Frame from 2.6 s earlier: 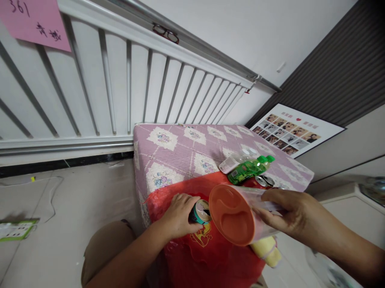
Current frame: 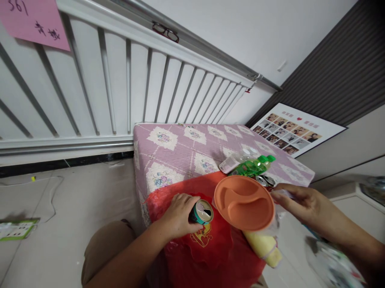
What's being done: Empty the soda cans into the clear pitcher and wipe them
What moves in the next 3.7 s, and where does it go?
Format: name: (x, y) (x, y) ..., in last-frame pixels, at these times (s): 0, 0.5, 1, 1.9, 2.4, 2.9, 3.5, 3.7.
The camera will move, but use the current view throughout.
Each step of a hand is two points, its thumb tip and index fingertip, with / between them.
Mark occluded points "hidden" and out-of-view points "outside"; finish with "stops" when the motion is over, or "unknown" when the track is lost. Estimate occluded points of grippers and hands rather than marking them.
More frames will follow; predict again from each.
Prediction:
clear plastic pitcher: (259, 214) (215, 186) (188, 169) (185, 171) stops
orange pitcher lid: (244, 203) (216, 171) (198, 150) (194, 152) stops
yellow cloth: (263, 246) (263, 246) (263, 246) (263, 246) (294, 248) (269, 235) (300, 238) (292, 228)
left hand: (201, 228)/(201, 199) (202, 230)/(201, 198) (203, 233)/(202, 198) (183, 214)/(179, 193) (167, 233)/(164, 229) (189, 233)/(177, 215) (202, 222)/(187, 199) (203, 222)/(188, 199)

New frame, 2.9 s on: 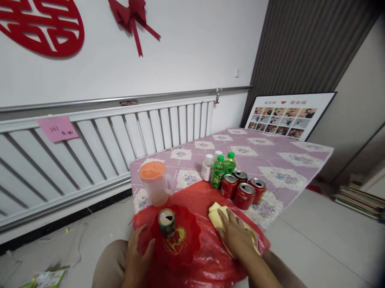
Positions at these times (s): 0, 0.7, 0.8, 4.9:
teal soda can: (167, 222) (167, 221) (167, 219) (181, 216)
yellow cloth: (224, 224) (227, 213) (219, 207) (201, 227)
left hand: (154, 236)/(147, 225) (169, 227)/(158, 210) (170, 227)/(159, 210) (183, 222)/(166, 198)
right hand: (221, 226)/(220, 211) (224, 207)/(222, 195) (216, 197)/(216, 187) (202, 214)/(198, 201)

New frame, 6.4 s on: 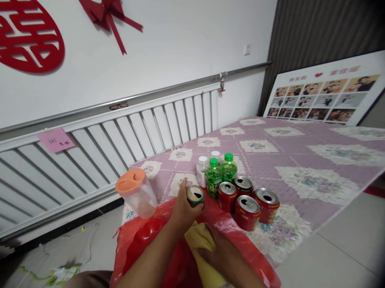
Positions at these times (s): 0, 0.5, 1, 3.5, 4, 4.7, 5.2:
teal soda can: (195, 198) (206, 196) stops
yellow cloth: (203, 252) (205, 255) (207, 258) (229, 246) stops
left hand: (201, 205)/(185, 179) (211, 202)/(198, 178) (214, 205)/(198, 180) (116, 234)/(128, 204) (117, 234)/(126, 201) (132, 240)/(127, 213) (108, 239)/(106, 223)
right hand: (203, 248)/(202, 226) (212, 264)/(202, 237) (216, 268)/(204, 234) (178, 238)/(162, 198) (178, 238)/(166, 202) unknown

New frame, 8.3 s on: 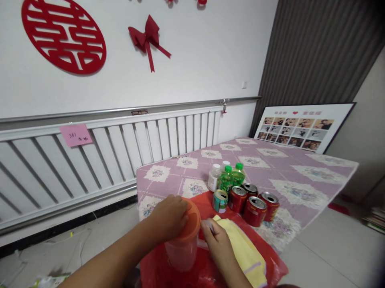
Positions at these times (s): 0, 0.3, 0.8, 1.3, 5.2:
clear plastic pitcher: (182, 246) (182, 246) (181, 245) (181, 245) (182, 227)
orange pitcher lid: (186, 220) (186, 219) (184, 218) (182, 216) (237, 240)
left hand: (184, 214)/(183, 216) (184, 212)/(182, 212) (182, 209)/(180, 208) (180, 206)/(179, 205) unknown
right hand: (201, 221)/(204, 234) (201, 221)/(202, 233) (200, 221)/(203, 234) (200, 222)/(204, 235) (222, 205)/(211, 187)

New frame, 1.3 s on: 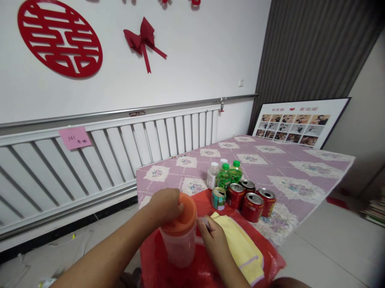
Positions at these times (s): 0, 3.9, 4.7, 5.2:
teal soda can: (218, 198) (217, 199) (215, 199) (195, 181)
clear plastic pitcher: (180, 242) (180, 224) stops
orange pitcher lid: (180, 214) (235, 235) stops
right hand: (197, 218)/(202, 231) (220, 202)/(209, 185) (219, 199)/(209, 189) (200, 181)/(185, 167)

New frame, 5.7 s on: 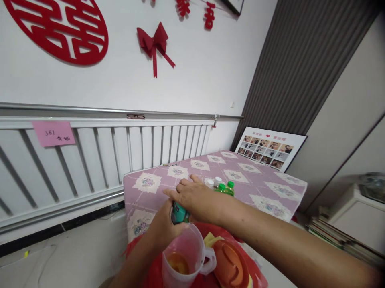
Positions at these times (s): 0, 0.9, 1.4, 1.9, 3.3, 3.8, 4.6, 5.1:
teal soda can: (180, 213) (163, 214) (170, 224) (177, 230) (186, 243) hidden hidden (185, 249)
left hand: (185, 223)/(182, 200) (164, 227)/(164, 202) (159, 229)/(171, 210) (166, 224)/(179, 215) (186, 237)/(189, 234) (186, 245)/(189, 239) (183, 249)/(187, 242) (184, 249)/(186, 243)
right hand: (190, 216)/(166, 192) (209, 234)/(203, 229) (207, 239)/(209, 257) (209, 240)/(212, 257) (207, 240)/(210, 259) stops

